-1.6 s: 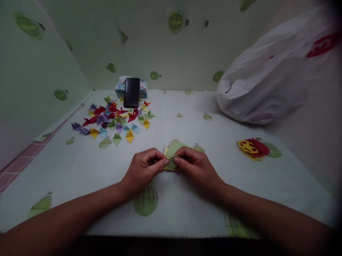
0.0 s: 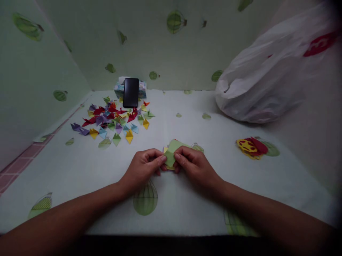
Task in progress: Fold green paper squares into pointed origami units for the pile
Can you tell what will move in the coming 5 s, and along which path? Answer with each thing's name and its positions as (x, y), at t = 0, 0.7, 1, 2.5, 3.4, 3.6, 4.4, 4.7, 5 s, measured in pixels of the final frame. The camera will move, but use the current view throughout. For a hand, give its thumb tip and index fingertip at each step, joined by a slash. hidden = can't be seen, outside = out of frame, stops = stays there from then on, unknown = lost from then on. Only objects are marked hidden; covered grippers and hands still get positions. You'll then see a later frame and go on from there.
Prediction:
small folded green origami paper: (169, 159) (170, 158) (170, 159) (166, 159) (169, 165) (169, 166) (167, 164) stops
left hand: (169, 157)/(168, 162) (169, 160)/(164, 155) (168, 159)/(163, 155) (169, 156)/(167, 158) (171, 162)/(170, 164) (172, 163)/(169, 166) (168, 158)/(170, 162) stops
right hand: (174, 155)/(175, 164) (173, 156)/(174, 161) (172, 157)/(175, 160) (170, 163)/(169, 162) (171, 160)/(173, 163) (173, 161)/(176, 166) (176, 163)/(167, 165) (175, 163)/(166, 164) (174, 157)/(174, 161)

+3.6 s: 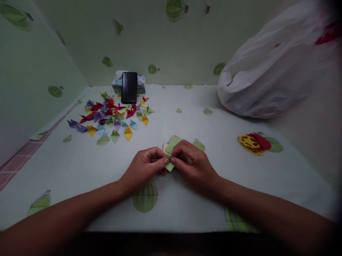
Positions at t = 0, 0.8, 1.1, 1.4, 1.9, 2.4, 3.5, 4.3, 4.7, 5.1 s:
left hand: (172, 160)/(169, 163) (168, 155)/(169, 159) (168, 153)/(167, 160) (168, 153)/(167, 160) (169, 156)/(170, 161) (168, 154)/(168, 159) (170, 157)/(167, 161) (171, 158)/(167, 161) (169, 153)/(167, 157) (171, 155)/(168, 159)
right hand: (172, 158)/(176, 163) (175, 160)/(166, 162) (175, 160)/(166, 161) (174, 153)/(174, 158) stops

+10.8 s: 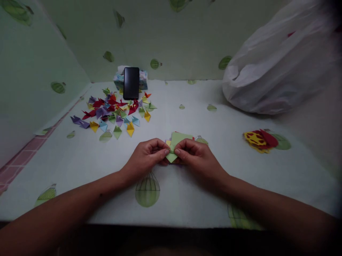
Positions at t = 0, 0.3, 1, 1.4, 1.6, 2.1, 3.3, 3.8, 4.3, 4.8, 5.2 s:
small folded green origami paper: (172, 156) (172, 151) (174, 147) (174, 148) (175, 149) (175, 148) (170, 150) stops
left hand: (171, 151)/(169, 152) (169, 148)/(170, 144) (171, 152)/(172, 153) (172, 153)/(172, 151) (172, 154)/(172, 149) (170, 152)/(172, 154) (168, 149)/(165, 150) (172, 150)/(166, 147) (171, 151)/(167, 140) (171, 150)/(169, 149) (171, 150)/(168, 150)
right hand: (174, 150)/(177, 155) (175, 147)/(179, 151) (177, 144)/(180, 149) (178, 145)/(181, 150) (178, 144)/(182, 149) (177, 144)/(181, 149) (171, 152)/(176, 155) (171, 154)/(177, 159) (173, 150)/(180, 156) (173, 151)/(178, 157) (172, 152)/(176, 156)

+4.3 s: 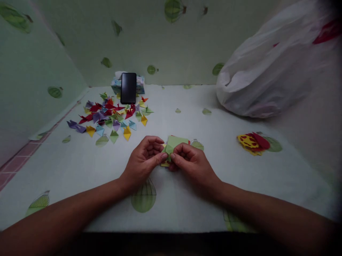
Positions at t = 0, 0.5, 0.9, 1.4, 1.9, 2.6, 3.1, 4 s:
left hand: (167, 155)/(163, 144) (166, 153)/(165, 153) (166, 153)/(164, 154) (168, 154)/(161, 149) (167, 150)/(166, 153) (168, 153)/(163, 154) (165, 155)/(164, 154) (166, 158)/(163, 159)

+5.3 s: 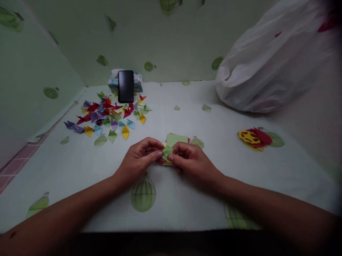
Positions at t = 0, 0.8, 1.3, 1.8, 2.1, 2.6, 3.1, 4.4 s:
left hand: (165, 153)/(163, 149) (163, 155)/(162, 156) (165, 157)/(162, 158) (165, 158)/(162, 159) (166, 157)/(161, 153) (165, 154)/(164, 151) (163, 155)/(162, 153) (166, 155)/(164, 151)
right hand: (166, 156)/(177, 161) (166, 158)/(174, 163) (168, 160)/(175, 166) (168, 160)/(175, 166) (167, 159)/(175, 166) (167, 158)/(175, 166) (163, 163)/(176, 166) (166, 159)/(174, 165)

